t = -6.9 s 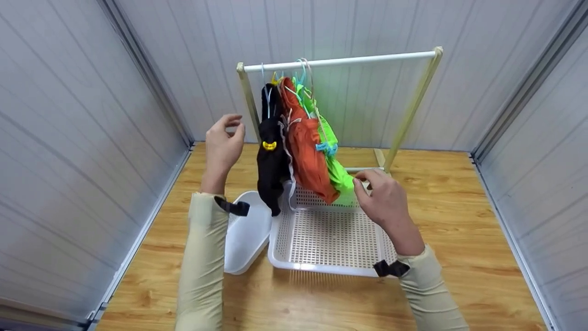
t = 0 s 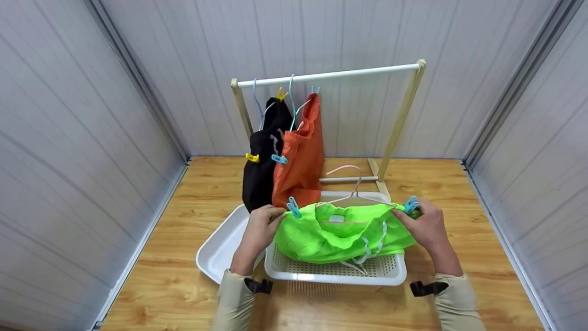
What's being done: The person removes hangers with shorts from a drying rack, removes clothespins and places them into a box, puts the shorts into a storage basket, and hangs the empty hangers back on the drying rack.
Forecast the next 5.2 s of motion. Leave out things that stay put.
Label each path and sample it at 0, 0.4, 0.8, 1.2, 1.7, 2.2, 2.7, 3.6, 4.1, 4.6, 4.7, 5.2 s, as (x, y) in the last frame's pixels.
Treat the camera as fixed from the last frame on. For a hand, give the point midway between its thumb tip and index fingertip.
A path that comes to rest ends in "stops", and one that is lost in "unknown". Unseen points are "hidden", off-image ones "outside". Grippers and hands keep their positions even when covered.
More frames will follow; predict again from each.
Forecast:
pink wire hanger: hidden (351, 209) (345, 216) (343, 219) stops
blue clothespin: hidden (297, 217) (295, 225) (295, 230) (295, 234) (295, 234) (294, 234) (294, 237) (293, 237) (272, 234) (266, 231) (253, 226)
blue clothespin: hidden (409, 211) (403, 215) (400, 216) stops

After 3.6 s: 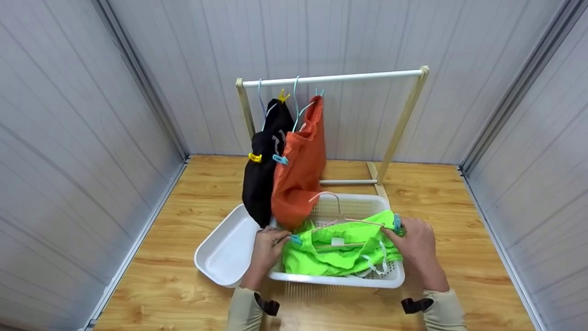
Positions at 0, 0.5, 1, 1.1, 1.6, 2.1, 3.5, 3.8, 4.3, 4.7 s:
neon green shorts: (341, 249) (341, 248) (340, 249) (340, 248) (341, 248) (340, 248) (343, 249) (347, 249) (352, 248) (355, 248)
blue clothespin: (295, 239) (294, 239) (273, 235) (267, 233) (253, 227) (250, 241) stops
left hand: (289, 234) (286, 234) (263, 230) (258, 229) (246, 225) (242, 219) (293, 233) (299, 236) (299, 242) (298, 244)
right hand: (386, 228) (386, 228) (385, 226) (385, 226) (386, 228) (385, 227) (397, 232) (398, 233) (408, 234) (417, 232)

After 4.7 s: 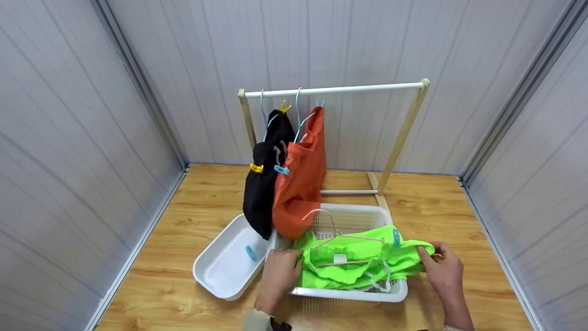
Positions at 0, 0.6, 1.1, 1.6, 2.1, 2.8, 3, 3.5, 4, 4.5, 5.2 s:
neon green shorts: (356, 260) (372, 258) (382, 249) (377, 245) (364, 242) (352, 244) (354, 245) (351, 244) (350, 244) (355, 244) (361, 244)
pink wire hanger: (337, 240) (334, 232) (335, 232) (323, 238) (318, 235) (312, 243) (310, 243) (308, 242) (303, 246) (308, 244) (314, 239)
blue clothespin: (396, 237) (396, 225) (384, 213) (356, 213) (335, 215) (321, 220) (323, 221) (317, 220) (295, 219) (254, 222) (236, 226)
left hand: (299, 256) (300, 255) (290, 244) (300, 237) (314, 220) (310, 222) (311, 223) (304, 222) (282, 222) (241, 227) (224, 231)
right hand: (420, 244) (434, 227) (427, 205) (392, 196) (363, 193) (344, 196) (347, 196) (348, 194) (350, 195) (360, 192) (374, 192)

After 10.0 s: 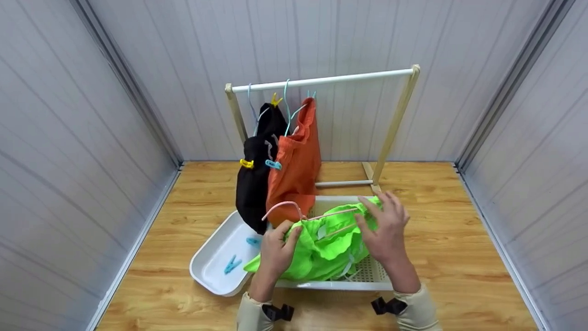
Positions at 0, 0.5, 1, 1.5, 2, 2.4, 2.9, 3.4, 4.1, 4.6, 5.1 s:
neon green shorts: (326, 246) (327, 248) (329, 248) (331, 249) (332, 250) (327, 254) (327, 254) (335, 255) stops
pink wire hanger: (311, 220) (310, 225) (309, 226) (308, 225) (310, 225) (313, 225) (313, 225) (330, 226) (336, 226) (337, 230) (352, 228)
left hand: (297, 227) (297, 233) (295, 233) (294, 232) (296, 233) (298, 231) (298, 232) (318, 229) (305, 229) (285, 240) (279, 251)
right hand: (358, 202) (361, 206) (379, 203) (391, 205) (393, 208) (386, 208) (368, 217) (391, 226) (400, 227) (402, 228) (417, 230)

